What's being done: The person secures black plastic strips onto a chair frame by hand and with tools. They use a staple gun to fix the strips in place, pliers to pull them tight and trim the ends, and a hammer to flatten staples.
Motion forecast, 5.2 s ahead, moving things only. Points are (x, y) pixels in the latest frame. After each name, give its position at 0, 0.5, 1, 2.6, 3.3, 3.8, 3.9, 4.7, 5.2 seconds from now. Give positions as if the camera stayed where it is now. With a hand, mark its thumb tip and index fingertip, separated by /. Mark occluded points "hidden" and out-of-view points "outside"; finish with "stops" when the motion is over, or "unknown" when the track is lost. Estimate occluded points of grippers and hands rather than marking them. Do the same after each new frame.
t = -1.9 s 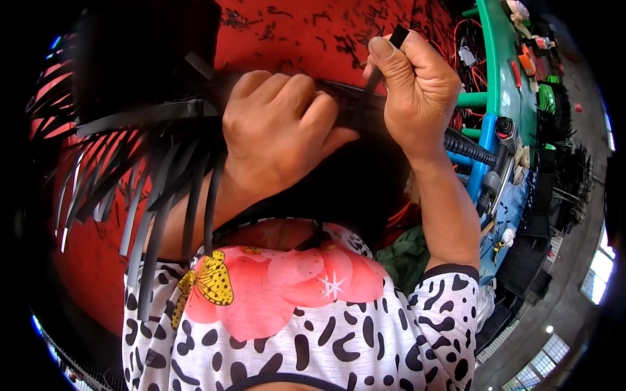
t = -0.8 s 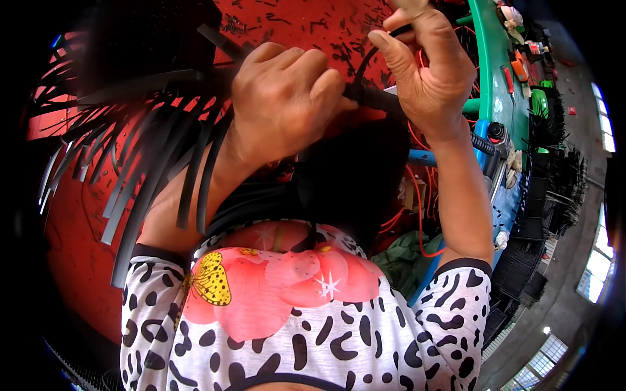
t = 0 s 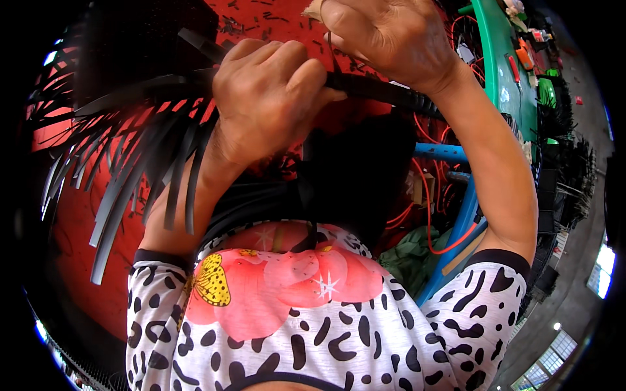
black woven chair frame: (230, 68) (227, 67) (229, 62) (238, 47) (233, 47) (219, 60) (218, 60) (255, 49) (260, 38)
short black plastic strip: (333, 54) (346, 57) (346, 54) (339, 41) (335, 44) (326, 41) (323, 40) (347, 24) (351, 29)
left hand: (331, 94)/(302, 85) (331, 90)/(302, 80) (331, 89)/(303, 75) (319, 83)/(304, 59) (315, 79)/(301, 55) (319, 77)/(292, 63) (318, 76)/(292, 60) (329, 47)/(312, 28) (330, 35)/(316, 15)
right hand: (327, 19)/(319, 6) (357, 40)/(344, 16) (377, 39)/(388, 35) (343, 44)/(334, 29) (331, 53)/(322, 38) (323, 44)/(314, 45) (322, 42)/(318, 47) (350, 55)/(356, 22) (360, 55)/(362, 49)

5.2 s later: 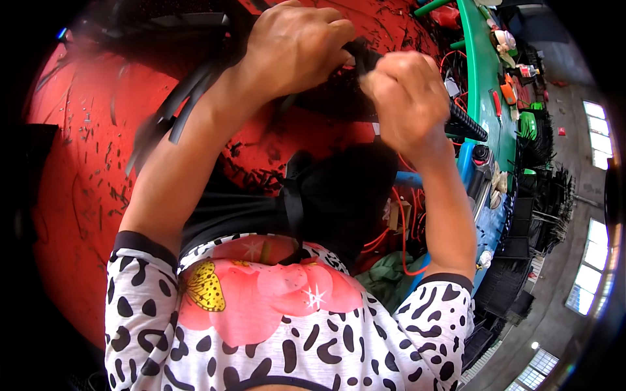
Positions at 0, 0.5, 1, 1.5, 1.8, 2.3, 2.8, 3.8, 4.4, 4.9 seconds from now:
black woven chair frame: (279, 54) (279, 54) (281, 69) (291, 61) (293, 59) (288, 60) (290, 57) (294, 67) (302, 71) (310, 64)
short black plastic strip: (364, 61) (358, 63) (369, 77) (373, 79) (372, 75) (372, 69) (370, 67) (361, 67) (369, 53) (383, 40)
left hand: (342, 62)/(334, 42) (340, 62)/(328, 44) (345, 70)/(333, 52) (351, 59)/(346, 46) (351, 55)/(346, 41) (349, 57)/(350, 38) (349, 54)/(343, 38) (357, 41)/(343, 24) (365, 31)/(344, 19) (370, 33)/(350, 18)
right hand: (368, 84)/(371, 80) (366, 65)/(351, 87) (373, 89)/(375, 115) (364, 90)/(377, 109) (367, 86)/(377, 110) (376, 77)/(375, 103) (374, 76)/(370, 102) (351, 78)/(354, 90) (364, 61)/(365, 59) (377, 46)/(385, 34)

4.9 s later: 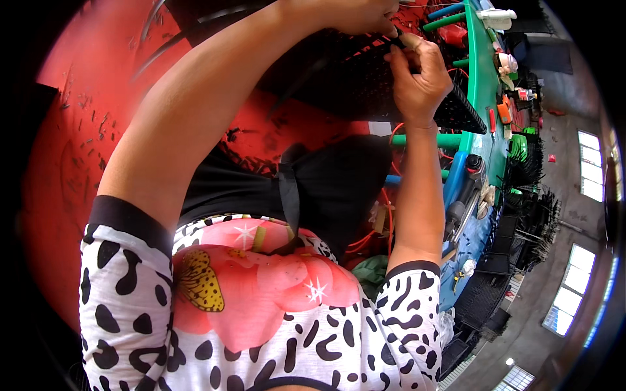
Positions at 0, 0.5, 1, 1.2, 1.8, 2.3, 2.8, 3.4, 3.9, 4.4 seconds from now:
black woven chair frame: (323, 54) (323, 59) (319, 61) (318, 62) (321, 63) (319, 65) (319, 65) (306, 47) (309, 52) (319, 48)
short black plastic strip: (397, 41) (396, 43) (395, 46) (394, 52) (399, 49) (397, 52) (405, 51) (375, 43) (373, 45) (370, 40)
left hand: (386, 32)/(368, 16) (390, 30)/(376, 17) (396, 34)/(380, 21) (395, 35)/(380, 21) (392, 36)/(377, 23) (389, 33)/(379, 23) (388, 43)/(373, 25) (372, 57)/(362, 36) (352, 51)/(350, 38) (369, 44)/(380, 32)
right hand: (390, 45)/(400, 35) (393, 44)/(398, 35) (392, 46)/(396, 47) (386, 50)/(392, 49) (388, 51)/(399, 50) (379, 54)/(402, 43) (384, 50)/(410, 29) (367, 36)/(358, 40) (379, 30)/(373, 35) (377, 22)/(377, 26)

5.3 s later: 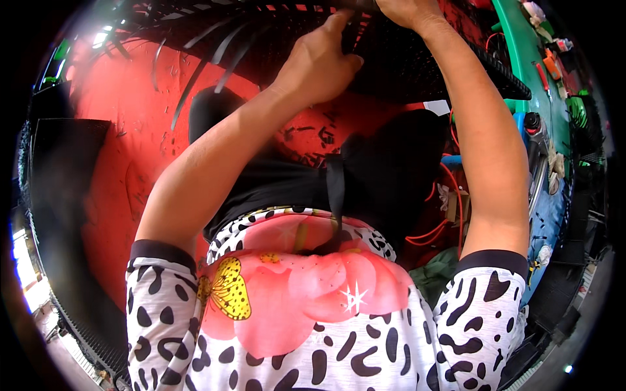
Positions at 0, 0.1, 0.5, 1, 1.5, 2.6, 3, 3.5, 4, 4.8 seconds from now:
black woven chair frame: (284, 44) (284, 45) (285, 49) (296, 47) (293, 57) (299, 47) (298, 56) (314, 55) (282, 36) (280, 58)
short black plastic strip: (368, 6) (368, 4) (368, 14) (372, 11) (360, 24) hidden hidden hidden hidden hidden
left hand: (357, 63)/(340, 17) (361, 62)/(343, 16) (347, 50)/(357, 28) (371, 43)/(375, 30) (356, 51)/(360, 34) (350, 44)/(352, 25) (344, 40)/(329, 23) (330, 34)/(325, 26) (293, 12)/(295, 12) (314, 15)/(306, 9)
right hand: outside outside outside outside outside outside/(367, 2) outside/(364, 1) (327, 26)/(337, 7) (302, 17)/(304, 4) (504, 258)/(507, 260)

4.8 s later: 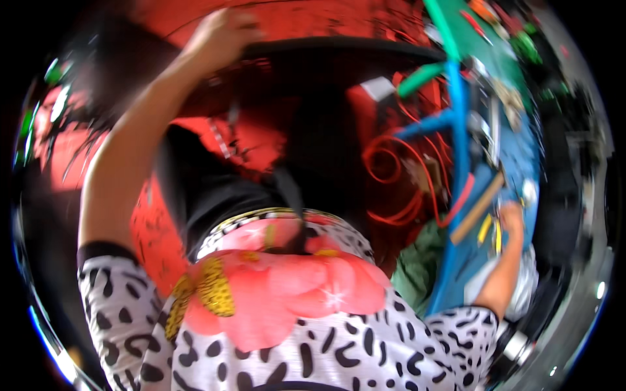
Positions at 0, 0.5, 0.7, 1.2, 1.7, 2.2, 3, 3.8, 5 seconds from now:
black woven chair frame: (230, 83) (208, 75) (213, 73) (214, 76) (213, 82) (219, 80) (208, 64) (231, 54) (243, 73)
short black plastic strip: hidden hidden hidden (266, 37) hidden hidden hidden hidden (298, 39)
slim metal weaving tool: (505, 200) (517, 167) (358, 107) (299, 82) (291, 74) (290, 82) (306, 104) (235, 72) (267, 78)
left hand: (251, 37)/(243, 34) (261, 24)/(252, 27) (267, 21)/(257, 24) (269, 22)/(256, 27) (271, 22)/(256, 28) (271, 23)/(259, 31) (256, 3)/(240, 9) (278, 2)/(264, 6) (299, 23)/(285, 26)
right hand: (495, 209)/(498, 209) (522, 153)/(518, 144) (365, 102)/(353, 89) (285, 67)/(282, 65) (293, 63)/(293, 62) (277, 70)/(279, 74) (300, 83)/(290, 89) (253, 42)/(246, 50) (287, 51)/(276, 60)

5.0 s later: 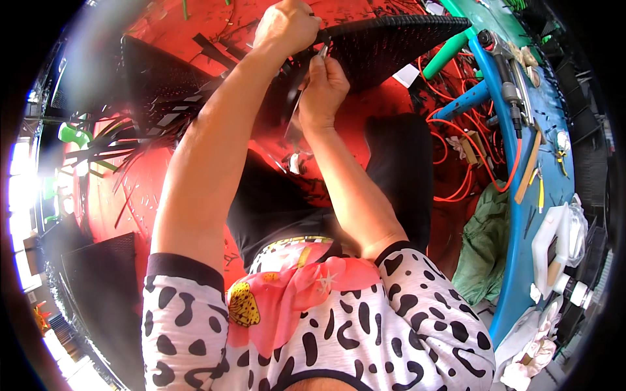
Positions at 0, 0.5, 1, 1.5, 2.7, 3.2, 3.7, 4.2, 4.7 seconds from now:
black woven chair frame: (274, 83) (270, 89) (261, 95) (258, 95) (283, 90) (271, 88) (270, 87) (259, 94) (258, 126)
short black plastic strip: (317, 37) (307, 42) (308, 54) (316, 48) hidden hidden (317, 36) hidden hidden
long black plastic strip: (304, 124) (304, 124) (304, 124) (304, 124) (304, 124) (304, 124) (304, 124) (423, 155) (350, 18)
slim metal weaving tool: (306, 86) (331, 105) (367, 119) (352, 56) hidden (550, 137) hidden hidden hidden
left hand: (313, 21)/(299, 28) (304, 29)/(294, 34) (307, 40)/(301, 51) (309, 46)/(319, 50) (308, 44)/(311, 46) (313, 32)/(306, 41) (310, 25)/(309, 34) (325, 52)/(315, 47) (336, 98)/(322, 87)
right hand: (314, 53)/(306, 65) (314, 68)/(312, 82) (342, 101)/(348, 97) (328, 65)/(345, 52) (317, 63)/(321, 46) (542, 117)/(541, 116) (379, 106)/(367, 84) (352, 61)/(348, 55) (347, 82)/(342, 113)

